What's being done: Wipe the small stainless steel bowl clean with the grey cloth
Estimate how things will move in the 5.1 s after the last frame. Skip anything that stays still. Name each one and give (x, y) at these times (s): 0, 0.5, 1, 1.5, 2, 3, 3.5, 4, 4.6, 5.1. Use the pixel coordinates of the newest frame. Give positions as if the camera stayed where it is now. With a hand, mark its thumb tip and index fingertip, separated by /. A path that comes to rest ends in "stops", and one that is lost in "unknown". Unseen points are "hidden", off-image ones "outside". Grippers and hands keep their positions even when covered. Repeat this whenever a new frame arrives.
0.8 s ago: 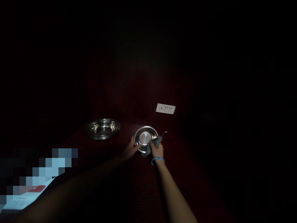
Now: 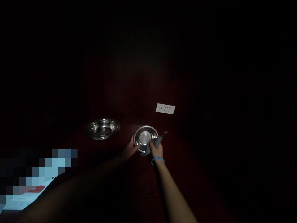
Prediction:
left hand: (141, 144)/(139, 133) (142, 144)/(138, 133) (140, 141)/(139, 135) (141, 141)/(140, 136) (142, 144)/(141, 137) stops

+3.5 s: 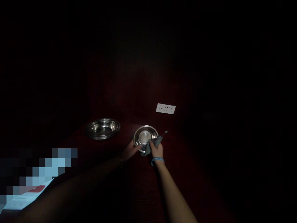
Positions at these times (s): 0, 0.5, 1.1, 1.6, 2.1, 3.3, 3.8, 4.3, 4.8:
grey cloth: (153, 143) (153, 143) (153, 143) (154, 142) (156, 141) (165, 138) (166, 139) (168, 138) (152, 134)
left hand: (142, 145)/(141, 139) (140, 144)/(141, 139) (142, 144)/(141, 137) (141, 145)/(142, 137) (141, 145)/(142, 137) (138, 143)/(138, 135) (138, 144)/(138, 134) (138, 141)/(138, 135) (138, 139)/(139, 136)
right hand: (150, 141)/(150, 141) (150, 141)/(150, 141) (150, 141)/(150, 142) (151, 140)/(151, 141) (153, 139)/(153, 138) (166, 139)/(164, 138) (173, 139)/(168, 138) (169, 138)/(171, 133) (153, 142)/(153, 131)

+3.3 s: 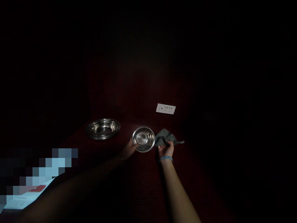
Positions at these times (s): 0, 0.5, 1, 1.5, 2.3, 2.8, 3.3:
grey cloth: (165, 138) (166, 139) (169, 138) (153, 134) (147, 137) (147, 138) (144, 139)
left hand: (139, 143)/(138, 134) (139, 143)/(139, 134) (139, 140)/(138, 135) (139, 138)/(140, 135) (140, 135)/(143, 134) (138, 135)/(141, 134) (138, 134)/(141, 135)
right hand: (167, 139)/(165, 138) (174, 138)/(169, 138) (170, 138)/(171, 133) (154, 142)/(153, 130) (146, 146)/(144, 132) (144, 146)/(144, 133) (139, 146)/(135, 144)

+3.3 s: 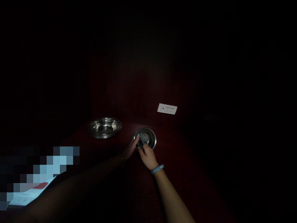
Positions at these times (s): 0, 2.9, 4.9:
grey cloth: (144, 139) (142, 143) (140, 144)
right hand: (139, 146)/(135, 144) (141, 147)/(142, 151) (138, 149)/(135, 139)

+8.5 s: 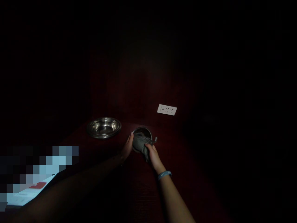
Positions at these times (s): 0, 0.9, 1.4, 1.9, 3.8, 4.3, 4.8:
grey cloth: (142, 143) (163, 137) (149, 136) (146, 138) (154, 142) stops
left hand: (132, 131)/(138, 134) (131, 132)/(135, 133) (130, 130)/(137, 132) (131, 130)/(139, 131) (146, 146)/(143, 136) (143, 141)/(142, 137) (139, 138)/(140, 137)
right hand: (146, 141)/(143, 140) (163, 138)/(162, 133) (150, 140)/(147, 135) (150, 140)/(145, 136) (153, 140)/(151, 143) stops

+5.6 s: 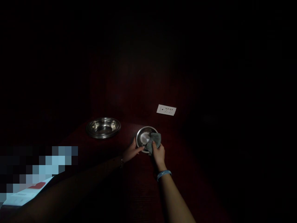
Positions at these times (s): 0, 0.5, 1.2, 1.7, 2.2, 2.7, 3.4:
left hand: (144, 146)/(142, 137) (140, 145)/(141, 138) (144, 143)/(142, 135) (141, 144)/(141, 135) (139, 141)/(140, 137) (141, 143)/(141, 137) (142, 144)/(142, 137)

